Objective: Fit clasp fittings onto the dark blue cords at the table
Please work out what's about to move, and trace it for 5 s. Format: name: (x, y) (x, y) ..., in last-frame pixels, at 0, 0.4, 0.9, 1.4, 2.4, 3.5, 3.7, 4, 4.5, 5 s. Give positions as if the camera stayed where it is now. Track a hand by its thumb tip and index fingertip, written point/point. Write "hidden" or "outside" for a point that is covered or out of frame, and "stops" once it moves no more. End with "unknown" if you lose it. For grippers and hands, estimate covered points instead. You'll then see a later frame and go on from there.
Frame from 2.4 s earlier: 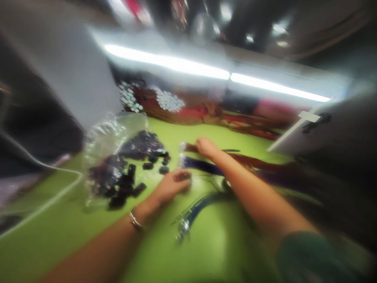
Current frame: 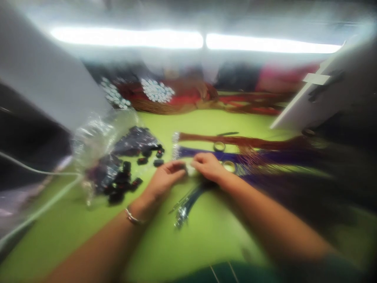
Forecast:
small black clasp fitting: (185, 168) (190, 170) (215, 143) hidden hidden hidden hidden hidden hidden hidden
small black clasp fitting: (158, 163) (158, 163) (158, 163) hidden hidden (155, 150) (146, 151) (156, 151) (167, 158) (176, 165)
left hand: (186, 172)/(186, 163) (189, 175)/(189, 166) (184, 169)/(183, 155) (175, 162)/(177, 155) (160, 164)/(165, 162) (152, 152)/(152, 145) (144, 149)/(142, 144) (152, 152)/(153, 146) (168, 161)/(168, 153) (177, 168)/(179, 160)
right hand: (191, 163)/(193, 167) (189, 166)/(192, 171) (221, 140)/(222, 145) (300, 182)/(295, 181) (182, 167)/(182, 169) (191, 162)/(184, 154) (187, 182)/(184, 184) (183, 199)/(184, 201) (187, 168)/(185, 171) (190, 169)/(190, 173)

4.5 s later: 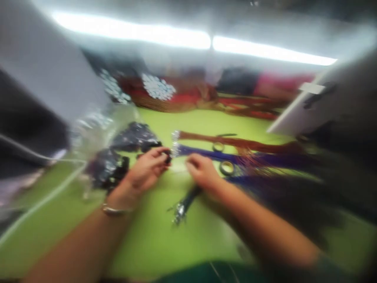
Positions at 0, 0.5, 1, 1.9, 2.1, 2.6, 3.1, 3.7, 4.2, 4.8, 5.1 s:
small black clasp fitting: (167, 156) (175, 163) (176, 164) (175, 163) (177, 165) (167, 178) (176, 166) (176, 165) (177, 164) (180, 168) (179, 168)
left hand: (167, 158)/(167, 150) (176, 166)/(178, 158) (178, 167)/(179, 159) (178, 166)/(177, 159) (179, 168)/(179, 162) (169, 187)/(175, 180) (175, 174)/(178, 166) (178, 169)/(178, 161) (180, 169)/(179, 161) (180, 170)/(180, 164) (181, 170)/(180, 164)
right hand: (185, 166)/(184, 169) (188, 167)/(188, 172) (187, 169)/(189, 175) (188, 166)/(188, 170) (187, 168)/(187, 172) (181, 170)/(182, 173) (190, 158)/(189, 161) (189, 166)/(189, 170) (187, 166)/(187, 171) (185, 168)/(186, 173) (187, 169)/(188, 175)

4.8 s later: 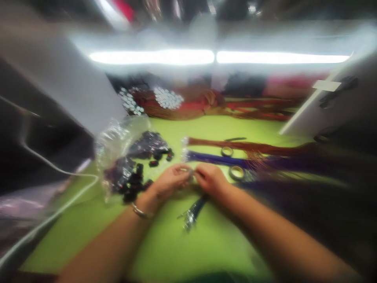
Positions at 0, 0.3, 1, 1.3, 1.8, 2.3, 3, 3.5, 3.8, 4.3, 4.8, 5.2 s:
right hand: (196, 173)/(197, 178) (198, 174)/(199, 179) (204, 146)/(204, 149) (206, 142)/(206, 143) (191, 142)/(193, 142) (197, 135)/(197, 138) (204, 163)/(201, 165) (201, 169)/(199, 175) (201, 169)/(201, 176) stops

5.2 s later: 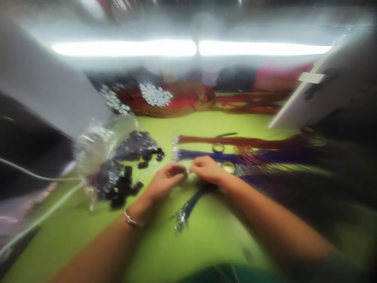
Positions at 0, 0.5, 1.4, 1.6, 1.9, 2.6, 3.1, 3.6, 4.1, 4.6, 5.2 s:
small black clasp fitting: (143, 165) (143, 165) (143, 165) (143, 165) (143, 165) (144, 161) (144, 158) (175, 168) (179, 171) stops
left hand: (184, 177)/(184, 169) (184, 175)/(184, 168) (195, 206)/(199, 173) (193, 203)/(195, 170) (176, 166)/(179, 161) (130, 153)/(134, 152) (145, 163)/(148, 159) (177, 169)/(176, 165) (180, 175)/(182, 165) (181, 177)/(183, 163) (181, 172)/(181, 165)

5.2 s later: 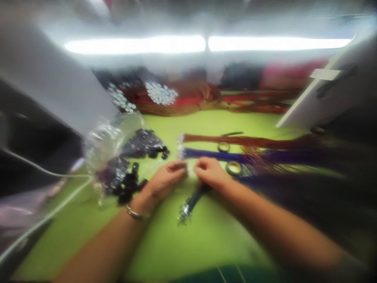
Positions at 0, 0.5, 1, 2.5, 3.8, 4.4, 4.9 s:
left hand: (187, 171)/(186, 163) (188, 175)/(188, 165) (193, 176)/(192, 168) (190, 174)/(190, 167) (189, 173)/(191, 166) stops
right hand: (197, 170)/(197, 173) (197, 172)/(198, 175) (195, 174)/(196, 178) (196, 153)/(197, 154) (194, 156)/(197, 161) (193, 154)/(194, 157) (197, 148)/(197, 154)

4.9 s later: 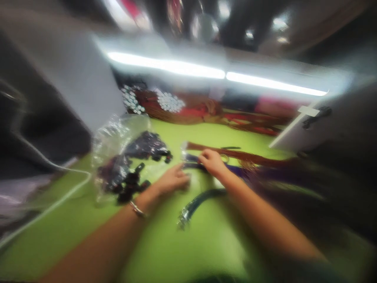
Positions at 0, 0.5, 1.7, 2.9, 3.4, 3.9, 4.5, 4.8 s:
small black clasp fitting: (187, 180) (193, 175) (191, 173) (195, 176) (193, 174) stops
left hand: (192, 177)/(192, 165) (193, 178)/(193, 170) (192, 179)/(192, 171) (196, 181)/(195, 174) (196, 179)/(195, 172) stops
right hand: (201, 157)/(200, 162) (201, 178)/(202, 184) (202, 177)/(200, 179) (198, 178)/(198, 183) (207, 181)/(206, 185) (201, 149)/(200, 148) (202, 148)/(202, 148) (196, 149)/(195, 148)

